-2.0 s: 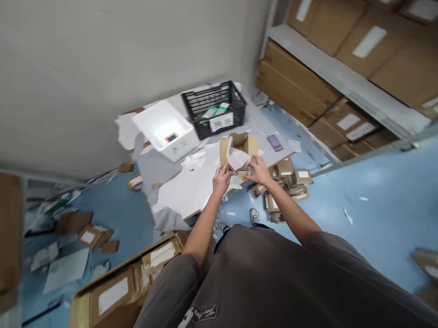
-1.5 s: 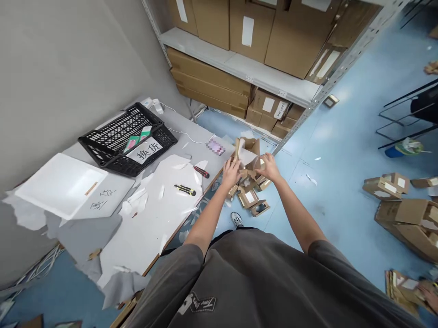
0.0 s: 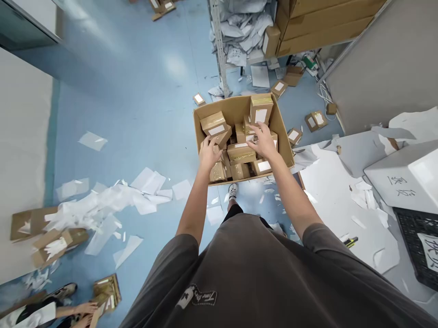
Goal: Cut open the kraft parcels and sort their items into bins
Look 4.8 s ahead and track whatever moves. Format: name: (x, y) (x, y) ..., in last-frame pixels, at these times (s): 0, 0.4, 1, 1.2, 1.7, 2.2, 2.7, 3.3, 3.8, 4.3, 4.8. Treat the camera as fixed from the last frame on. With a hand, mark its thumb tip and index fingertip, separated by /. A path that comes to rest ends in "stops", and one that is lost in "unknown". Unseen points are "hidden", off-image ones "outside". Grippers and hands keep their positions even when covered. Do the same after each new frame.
taped kraft parcel with white label: (241, 152) (241, 152) (240, 150) (240, 150) (239, 142) (279, 124) (348, 182) (341, 188) (342, 192) stops
left hand: (220, 150)/(216, 137) (234, 157)/(231, 147) (238, 157)/(233, 147) (239, 158)/(232, 148) (235, 153)/(231, 144) (264, 141)/(266, 125) (326, 182)/(339, 175) (321, 188)/(335, 184) (321, 188)/(339, 188) (329, 180)/(340, 185) (325, 184)/(339, 176)
right hand: (246, 143)/(248, 126) (249, 149)/(251, 139) (245, 154)/(247, 146) (245, 154)/(248, 147) (246, 151)/(246, 139) (286, 146)/(293, 131) (336, 201)/(354, 197) (330, 208)/(338, 199) (325, 214)/(340, 205) (320, 210)/(336, 203) (325, 206)/(335, 200)

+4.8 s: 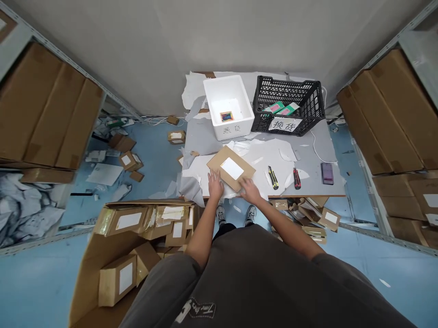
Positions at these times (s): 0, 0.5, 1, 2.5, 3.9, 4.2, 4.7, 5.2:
left hand: (222, 184)/(218, 170) (239, 191)/(229, 178) (232, 193)/(232, 179) (230, 172)/(224, 162) (226, 160)/(217, 152) (232, 180)/(227, 163) (229, 170)/(219, 158) (232, 184)/(225, 164)
right hand: (241, 192)/(237, 181) (240, 189)/(242, 171) (237, 182)/(243, 169) (240, 170)/(242, 160) (244, 159)/(243, 150) (246, 177)/(245, 161) (237, 164)/(235, 152) (264, 170)/(265, 159)

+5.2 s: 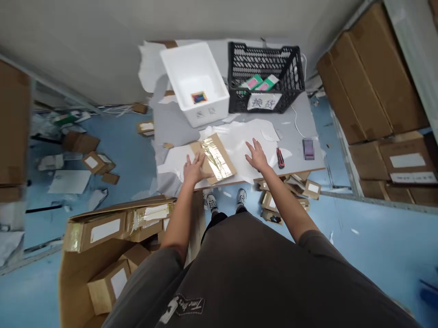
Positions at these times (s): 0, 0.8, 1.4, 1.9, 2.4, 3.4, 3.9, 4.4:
yellow and black utility knife: (253, 153) (252, 142) (235, 151) (218, 160) (231, 174) (250, 163) (246, 167) (238, 164)
left hand: (214, 175)/(203, 153) (218, 170)/(204, 146) (218, 167)/(204, 143) (217, 167)/(204, 143) (216, 167)/(202, 143) (224, 172)/(224, 159) (224, 176)/(225, 161) (224, 176)/(223, 161)

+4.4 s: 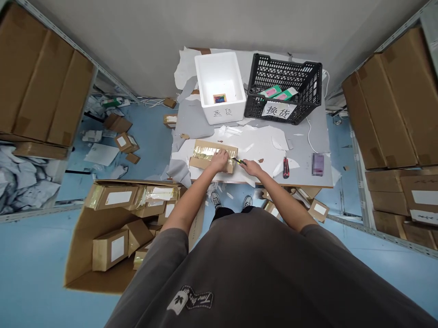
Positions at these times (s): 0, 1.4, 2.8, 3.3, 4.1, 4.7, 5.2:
yellow and black utility knife: (240, 162) (243, 163) (240, 161) (241, 160) (248, 159) (236, 143) (229, 154)
left hand: (226, 172)/(228, 158) (225, 160)/(230, 153) (224, 160)/(229, 155) (224, 160)/(229, 154) (226, 158)/(229, 154) (209, 157)/(203, 148) (209, 162)/(196, 156)
right hand: (240, 164)/(242, 167) (243, 165)/(242, 162) (240, 164)/(241, 161) (241, 162)/(241, 160) (246, 160)/(247, 159) (227, 147)/(236, 144) (220, 158)/(226, 154)

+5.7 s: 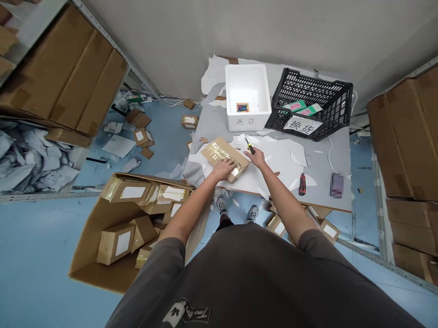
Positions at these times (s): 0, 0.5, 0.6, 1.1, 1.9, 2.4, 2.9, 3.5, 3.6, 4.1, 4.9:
yellow and black utility knife: (250, 149) (250, 167) (250, 167) (250, 168) (251, 170) (251, 170) (253, 172) (252, 177) (251, 176) (251, 181) (256, 172)
left hand: (228, 177)/(236, 166) (236, 179)/(240, 159) (236, 179)/(239, 158) (236, 180)/(240, 159) (234, 181)/(239, 162) (234, 181)/(238, 162) (234, 181)/(239, 158) (234, 181)/(238, 158) (234, 181)/(239, 158) (236, 178)/(239, 161) (240, 167)/(244, 152)
right hand: (243, 152)/(246, 152) (247, 167)/(251, 172) (247, 167)/(252, 171) (248, 169)/(253, 172) (247, 170)/(250, 175) (249, 171)/(251, 173) (245, 171)/(252, 175) (244, 173)/(250, 177) (243, 173)/(250, 178) (242, 179)/(250, 183) (254, 173)/(257, 177)

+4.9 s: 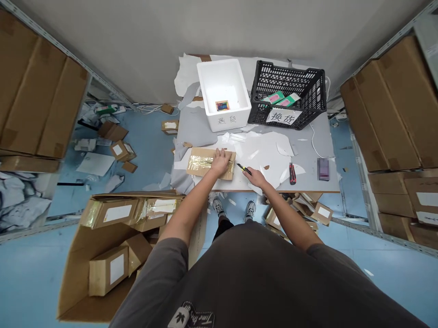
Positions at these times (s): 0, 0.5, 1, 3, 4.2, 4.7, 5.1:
taped kraft parcel with white label: (211, 163) (210, 162) (210, 162) (215, 164) (225, 163) (219, 166) (218, 166)
yellow and black utility knife: (246, 170) (241, 167) (240, 168) (241, 173) hidden (242, 173) (235, 173)
left hand: (229, 167)/(231, 152) (228, 167)/(230, 153) (223, 162)/(227, 157) (207, 161)/(206, 150) (212, 178)/(213, 178) (213, 176)/(214, 174) (210, 175)/(203, 171)
right hand: (244, 171)/(247, 175) (232, 166)/(240, 168) (234, 165)/(237, 169) (228, 172)/(237, 173) unknown

